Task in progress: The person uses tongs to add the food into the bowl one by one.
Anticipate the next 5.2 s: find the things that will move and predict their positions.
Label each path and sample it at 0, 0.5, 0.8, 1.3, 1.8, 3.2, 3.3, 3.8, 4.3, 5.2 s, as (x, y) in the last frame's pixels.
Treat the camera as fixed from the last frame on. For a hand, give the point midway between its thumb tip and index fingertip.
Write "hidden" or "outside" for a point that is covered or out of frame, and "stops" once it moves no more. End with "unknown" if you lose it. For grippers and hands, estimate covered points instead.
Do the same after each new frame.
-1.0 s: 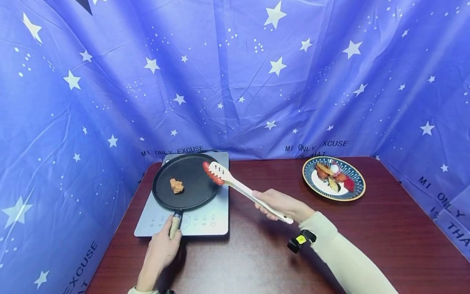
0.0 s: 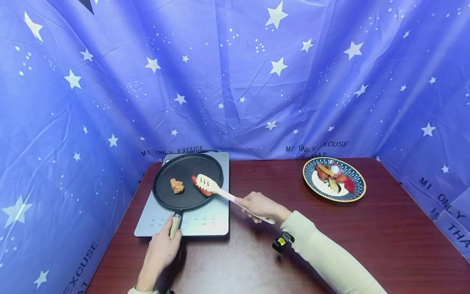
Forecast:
cream kitchen tongs: (231, 197) (226, 195) (225, 195) (223, 195) (222, 190) (219, 179) (219, 179) (219, 175) (217, 172) (214, 170)
red sausage: (201, 187) (196, 190) (195, 189) (195, 188) (195, 181) (194, 170) (195, 169) (196, 165) (196, 163) (194, 162)
right hand: (246, 209) (243, 206) (243, 206) (241, 203) (238, 199) (233, 188) (233, 187) (232, 183) (230, 180) (226, 178)

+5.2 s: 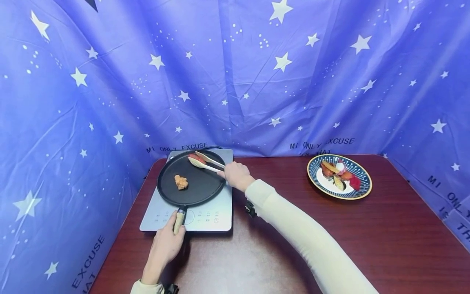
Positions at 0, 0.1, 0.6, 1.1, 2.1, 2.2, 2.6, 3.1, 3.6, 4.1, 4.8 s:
cream kitchen tongs: (217, 167) (217, 167) (222, 163) (250, 162) (308, 175) (313, 174) (338, 175) (352, 181) (349, 181) (351, 179) (356, 179)
right hand: (229, 175) (229, 175) (238, 170) (268, 172) (325, 191) (330, 193) (355, 192) (370, 194) (364, 193) (367, 193) (373, 195)

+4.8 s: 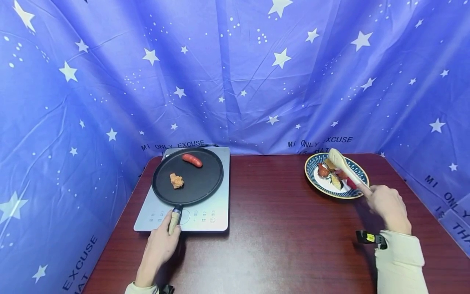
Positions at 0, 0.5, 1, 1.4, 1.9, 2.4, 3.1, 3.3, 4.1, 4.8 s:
cream kitchen tongs: (355, 179) (353, 180) (355, 183) (355, 185) (355, 188) (346, 187) (320, 180) (311, 180) (271, 176) (240, 180)
flat golden-yellow food slice: (331, 164) (326, 163) (325, 162) (324, 163) (319, 166) (310, 163) (285, 160) (275, 160) (236, 163) (207, 173)
right hand: (371, 195) (368, 195) (366, 194) (367, 197) (366, 201) (357, 198) (331, 192) (322, 191) (285, 188) (257, 193)

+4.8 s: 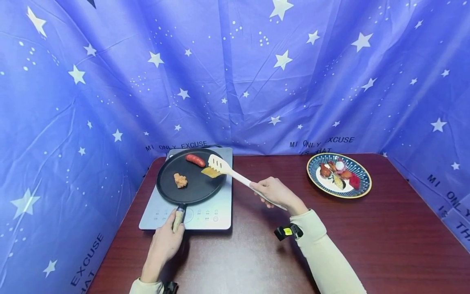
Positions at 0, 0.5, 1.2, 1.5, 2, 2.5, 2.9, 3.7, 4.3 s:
cream kitchen tongs: (243, 180) (237, 182) (230, 182) (227, 180) (222, 178) (219, 176) (219, 174) (231, 179) (232, 177)
flat golden-yellow food slice: (211, 172) (206, 175) (203, 177) (199, 176) stops
right hand: (259, 192) (252, 194) (245, 193) (241, 190) (237, 188) (233, 185) (233, 183) (249, 189) (251, 188)

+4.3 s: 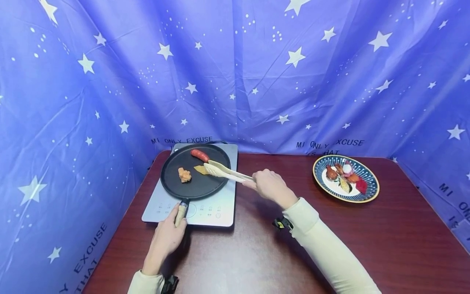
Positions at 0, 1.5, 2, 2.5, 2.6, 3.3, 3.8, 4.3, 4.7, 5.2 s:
cream kitchen tongs: (237, 176) (254, 162) (297, 167) (329, 172) (335, 175) (357, 186) (354, 187) stops
right hand: (255, 187) (272, 178) (316, 182) (348, 187) (355, 190) (378, 200) (374, 202) (372, 202) (373, 204) (370, 207)

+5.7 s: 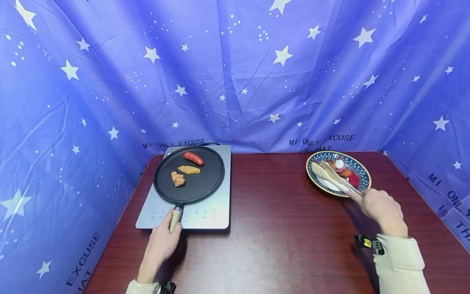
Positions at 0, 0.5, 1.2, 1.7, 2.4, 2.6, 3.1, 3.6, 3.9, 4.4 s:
cream kitchen tongs: (344, 185) (345, 185) (348, 185) (348, 186) (354, 189) (359, 188) (359, 185) (361, 187) (363, 188) (353, 182)
reddish-brown chicken piece: hidden hidden (311, 161) (309, 164) (313, 167) (317, 164) (319, 160) (323, 160) (328, 158) (316, 152)
right hand: (362, 200) (365, 202) (364, 200) (363, 200) (368, 202) (371, 200) (372, 199) (370, 199) (373, 200) (363, 193)

